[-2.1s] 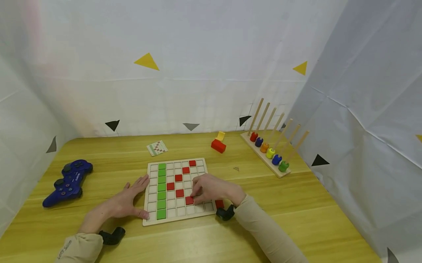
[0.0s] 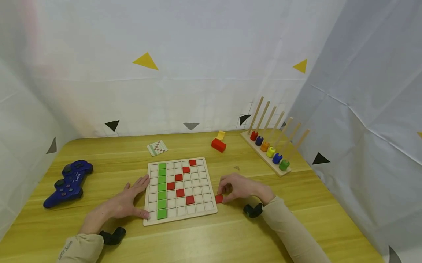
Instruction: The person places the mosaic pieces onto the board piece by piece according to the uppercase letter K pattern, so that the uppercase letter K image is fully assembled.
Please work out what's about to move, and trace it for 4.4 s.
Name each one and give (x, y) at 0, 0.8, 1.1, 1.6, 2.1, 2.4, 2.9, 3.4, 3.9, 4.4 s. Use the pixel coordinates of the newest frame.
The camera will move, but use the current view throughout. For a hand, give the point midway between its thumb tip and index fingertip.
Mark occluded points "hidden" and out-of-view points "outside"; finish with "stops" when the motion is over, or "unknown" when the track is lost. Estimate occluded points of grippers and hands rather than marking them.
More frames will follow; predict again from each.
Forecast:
red square mosaic tile: (219, 199) (218, 196) (218, 196) (219, 194) (208, 192) (201, 200) (201, 207) (200, 208) (200, 207) hidden
right hand: (225, 200) (225, 198) (225, 197) (226, 196) (216, 194) (209, 201) (207, 207) stops

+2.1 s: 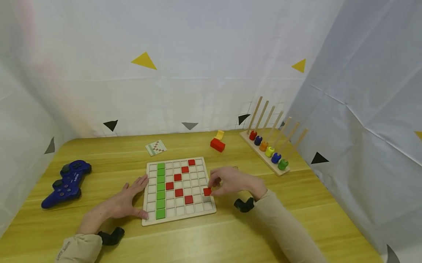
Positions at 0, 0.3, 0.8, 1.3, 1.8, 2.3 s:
red square mosaic tile: (207, 191) (200, 200) (200, 207) (198, 208) (199, 207) hidden
right hand: (215, 193) (208, 201) (206, 207) stops

